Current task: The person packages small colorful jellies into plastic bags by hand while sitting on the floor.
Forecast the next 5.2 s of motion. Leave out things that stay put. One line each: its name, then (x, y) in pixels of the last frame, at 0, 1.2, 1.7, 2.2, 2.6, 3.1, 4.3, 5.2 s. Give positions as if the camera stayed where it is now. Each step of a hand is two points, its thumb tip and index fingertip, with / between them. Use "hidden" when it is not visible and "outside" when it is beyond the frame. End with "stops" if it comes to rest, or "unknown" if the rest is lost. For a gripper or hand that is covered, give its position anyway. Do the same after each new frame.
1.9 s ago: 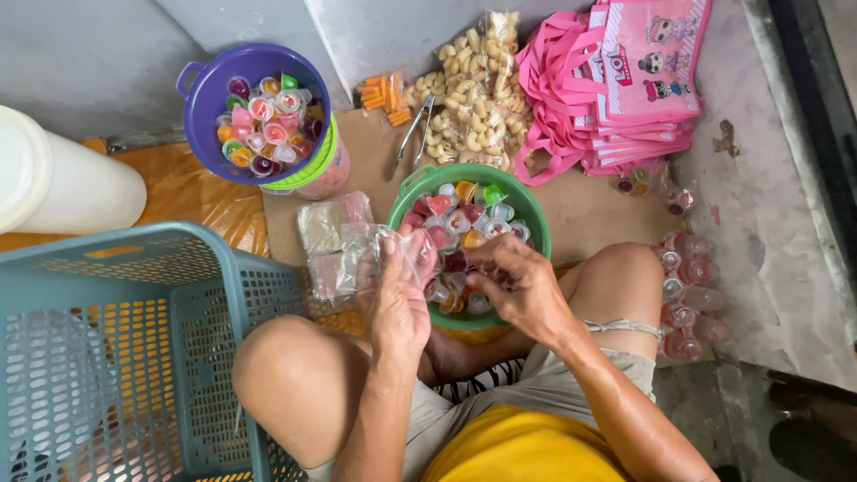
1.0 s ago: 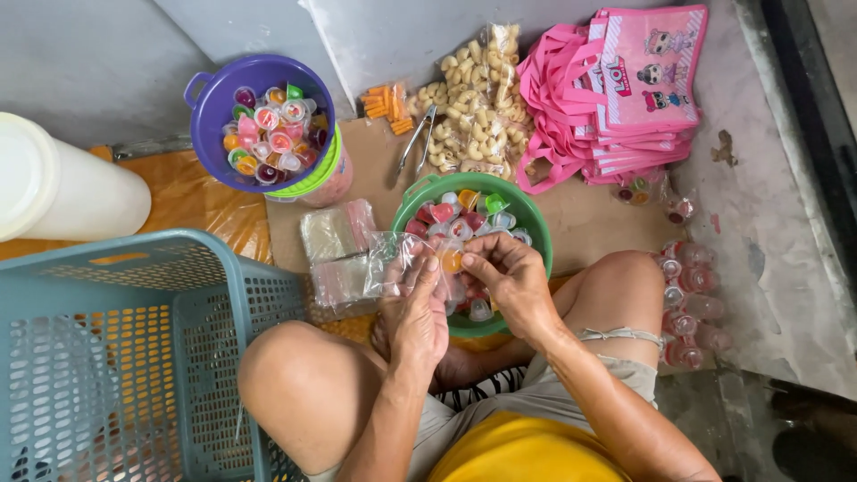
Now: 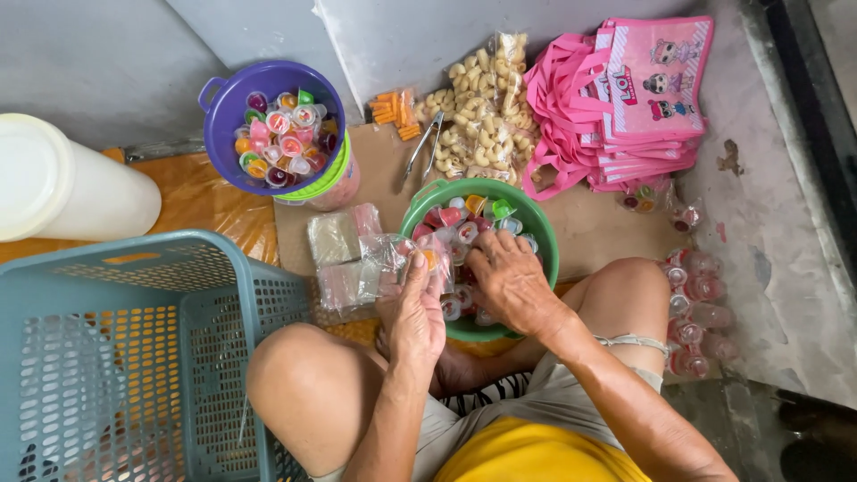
clear plastic bag: (404, 264) (413, 259) (412, 259) (425, 255) (425, 257) (432, 260) (481, 278) (487, 281)
purple jelly cup: hidden hidden hidden hidden (427, 273) hidden (488, 290) (496, 295)
orange jelly cup: (426, 258) (421, 250) (420, 252) (431, 249) (417, 250) (421, 250) (473, 309) (479, 312)
green jelly cup: (502, 209) (502, 209) (505, 211) (456, 253) (442, 252) (445, 251) (469, 287) (479, 292)
left hand: (421, 259)/(415, 256) (439, 260)/(427, 255) (432, 256)/(425, 251) (443, 267)/(430, 256) (451, 262)/(430, 247) (441, 268)/(425, 251) (475, 259)/(478, 267) (480, 270)/(486, 271)
right hand: (469, 285)/(473, 262) (476, 246)/(484, 227) (502, 225)/(510, 204) (469, 266)/(465, 251) (462, 273)/(457, 267) (477, 268)/(472, 263) (509, 261)/(523, 244) (499, 266)/(516, 246)

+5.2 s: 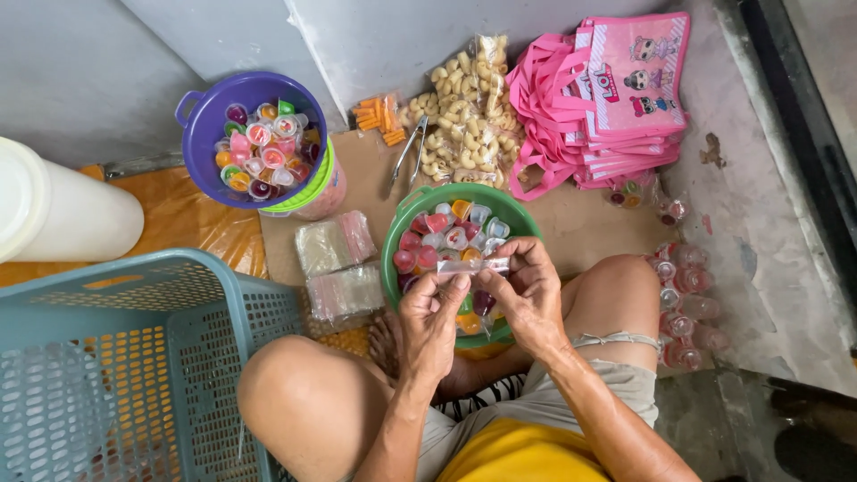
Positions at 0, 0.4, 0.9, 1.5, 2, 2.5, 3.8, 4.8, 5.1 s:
clear plastic bag: (471, 292) (475, 293) (483, 299) (496, 301) (575, 271) (644, 210) stops
clear plastic bag: hidden hidden hidden hidden hidden hidden (338, 266) (393, 228) (396, 231)
orange jelly cup: (467, 321) (473, 325) hidden hidden (578, 295) (629, 206) hidden hidden hidden
green jelly cup: (465, 303) (469, 305) (479, 308) (491, 312) (573, 276) (643, 206) stops
white jelly cup: hidden hidden hidden hidden hidden hidden hidden (462, 261) (489, 256)
left hand: (466, 278)/(472, 279) (470, 277)/(478, 283) (482, 299)/(479, 294) (459, 299)/(460, 301) (473, 287)/(472, 279) (273, 291)/(285, 278) (371, 280)/(333, 268) (403, 213)/(394, 223) (404, 217)/(395, 229)
right hand: (485, 273)/(500, 252) (487, 280)/(507, 252) (500, 293)/(529, 267) (531, 282)/(548, 269) (585, 271)/(578, 267) (675, 210)/(693, 228) (495, 293)/(484, 262) (473, 262)/(469, 262) (505, 254)/(498, 259)

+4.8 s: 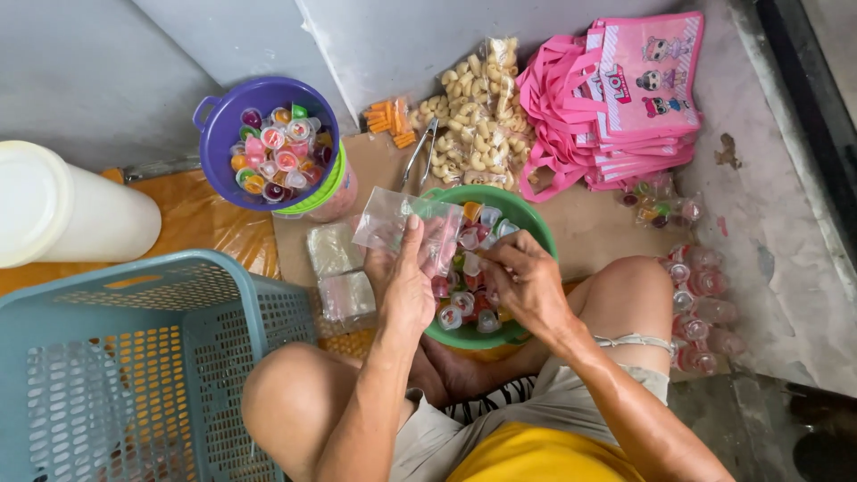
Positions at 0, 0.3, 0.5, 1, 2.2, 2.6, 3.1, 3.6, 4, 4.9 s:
clear plastic bag: (406, 230) (409, 232) (416, 232) (420, 233) (405, 231) (407, 231) (420, 228) (411, 221) (406, 223) (428, 224)
white jelly cup: (474, 262) (501, 258) (506, 257) (502, 262) (428, 233) (430, 231) (438, 226) (422, 218) (416, 222) (435, 224)
orange jelly cup: hidden hidden hidden hidden (480, 266) (485, 271) (460, 257) (433, 240) (427, 241) hidden
pink jelly cup: hidden hidden hidden hidden hidden hidden hidden hidden (470, 269) (469, 236)
left hand: (415, 215)/(406, 226) (417, 219)/(408, 231) (425, 220)/(413, 231) (452, 237)/(427, 231) (442, 227)/(423, 218) (440, 228)/(425, 217) (439, 232)/(430, 221) (425, 222)/(422, 212) (417, 223)/(415, 216) (454, 233)/(444, 226)
right hand: (485, 264)/(481, 264) (516, 256)/(510, 261) (523, 256)/(515, 261) (519, 259)/(512, 266) (480, 278)/(490, 259) (480, 287)/(486, 264) (456, 261)/(467, 248) (473, 248)/(476, 238) (469, 285)/(473, 257) (475, 243)/(477, 233)

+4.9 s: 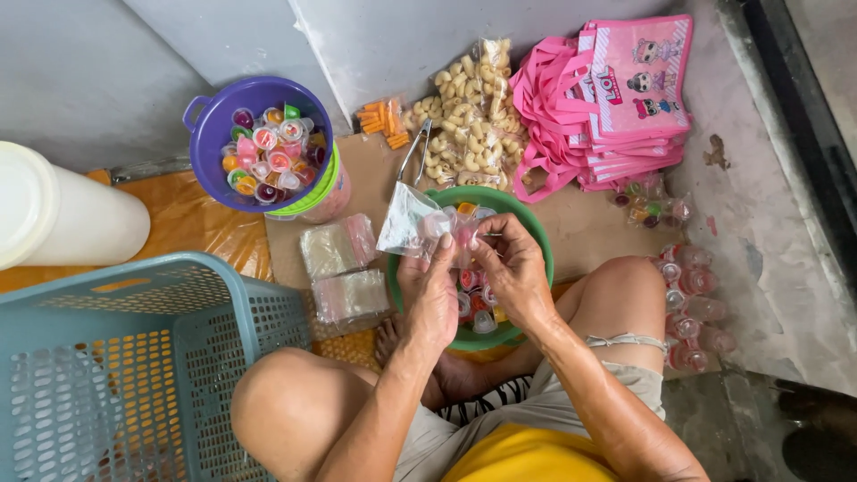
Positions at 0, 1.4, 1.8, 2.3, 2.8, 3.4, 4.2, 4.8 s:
clear plastic bag: (426, 225) (431, 227) (488, 283) (483, 270) (484, 269) (488, 272) (483, 280) (488, 279)
white jelly cup: (434, 225) (416, 222) (487, 308) (478, 296) (478, 293) hidden hidden hidden
orange jelly cup: hidden (426, 244) (510, 288) (495, 277) (496, 273) (499, 278) (498, 287) (511, 283)
pink jelly cup: (467, 237) (444, 224) (491, 268) (471, 272) (473, 270) hidden hidden hidden
left hand: (453, 234)/(442, 227) (450, 241)/(430, 223) (488, 264)/(489, 248) (478, 248)/(481, 245) (479, 247)/(484, 241) (486, 257)/(489, 250) (489, 270)/(473, 242) (494, 266)/(478, 234)
right hand: (474, 244)/(476, 234) (462, 263)/(476, 240) (510, 249)/(531, 213) (517, 249)/(531, 235) (520, 242)/(535, 233) (509, 251)/(529, 231) (530, 271)/(553, 252) (530, 274)/(526, 277)

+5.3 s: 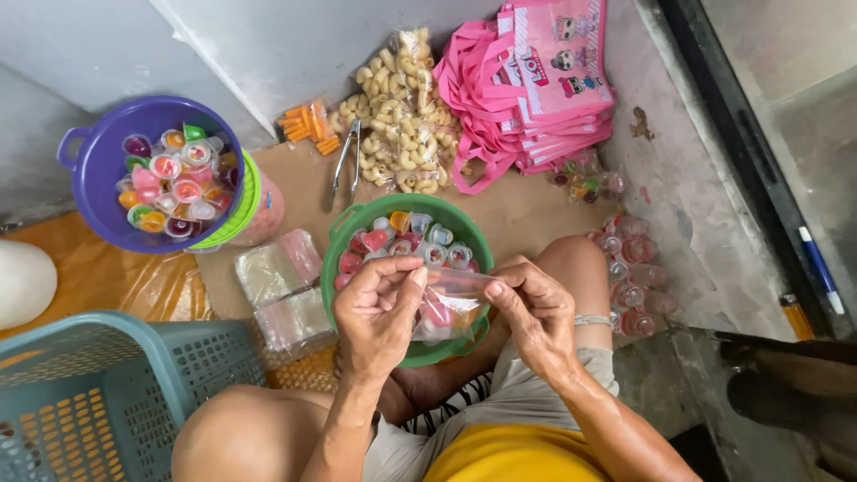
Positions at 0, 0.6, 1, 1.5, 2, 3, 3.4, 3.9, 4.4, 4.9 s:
clear plastic bag: (450, 303) (564, 234) (588, 168) (588, 168) (588, 168) hidden hidden hidden hidden hidden
clear plastic bag: hidden hidden hidden hidden (167, 263) (444, 290) (425, 266) (371, 260) (364, 262) (385, 263)
pink jelly cup: (435, 312) (554, 238) hidden hidden hidden hidden hidden hidden hidden hidden
purple jelly cup: (464, 299) (464, 299) (464, 299) (464, 299) (464, 299) (464, 299) (464, 299) (464, 299) (460, 298) (433, 268)
left hand: (424, 278)/(419, 263) (370, 303)/(345, 262) (223, 329)/(224, 313) (307, 323)/(304, 314) (176, 314)/(179, 301) (426, 284)/(396, 228) (326, 266)/(361, 215) (402, 263)/(371, 239) (383, 253)/(371, 256) (418, 266)/(400, 253)
right hand: (489, 285)/(483, 297) (608, 220)/(602, 220) (593, 246)/(592, 247) (575, 232)/(581, 231) (541, 232)/(538, 219) (479, 284)/(479, 275) (476, 273)/(477, 274) (457, 289)/(459, 282) (449, 311)/(454, 296) (421, 284)/(436, 263)

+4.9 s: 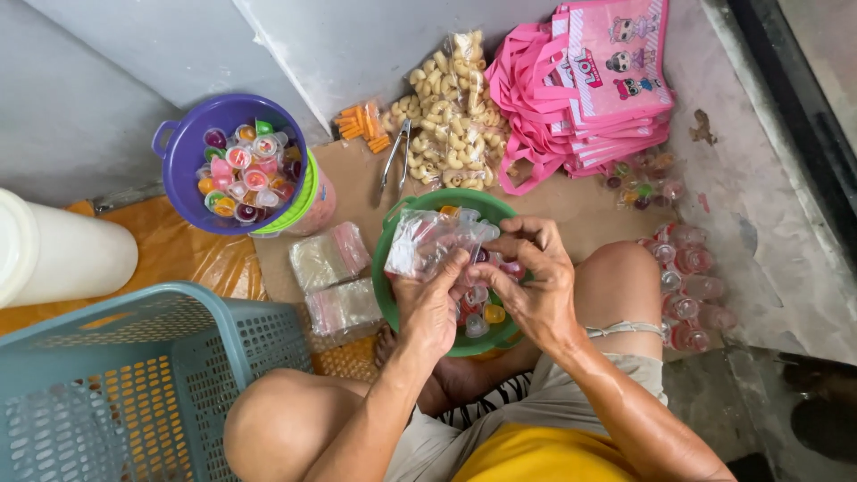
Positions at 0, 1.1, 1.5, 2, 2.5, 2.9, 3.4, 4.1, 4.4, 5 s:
clear plastic bag: (435, 245) (401, 236) (426, 241) (388, 233) (405, 236) (430, 252) (428, 251) (419, 250) stops
purple jelly cup: (478, 256) (427, 230) (445, 235) (405, 219) (421, 222) (448, 240) (440, 233) (440, 235) (439, 231) (421, 235)
white jelly cup: hidden (475, 275) (470, 249) (448, 248) (427, 246) (451, 267) hidden hidden hidden hidden
pink jelly cup: hidden hidden hidden (500, 287) (486, 269) (473, 251) (464, 242) (466, 241) (459, 240) (440, 237)
left hand: (466, 251)/(449, 237) (426, 237)/(405, 215) (465, 248)/(427, 213) (425, 227)/(407, 220) (402, 228)/(407, 218) (428, 246)/(432, 237) (441, 245)/(427, 227) (438, 239)/(416, 226) (450, 243)/(424, 224) (443, 241)/(435, 233)
right hand: (470, 266)/(486, 246) (478, 291)/(480, 278) (479, 248)/(477, 262) (499, 285)/(504, 274) (503, 289)/(503, 293) (486, 259)/(480, 268) (475, 258)/(485, 242) (463, 251)/(470, 230) (465, 252)/(469, 227) (461, 247)/(457, 246)

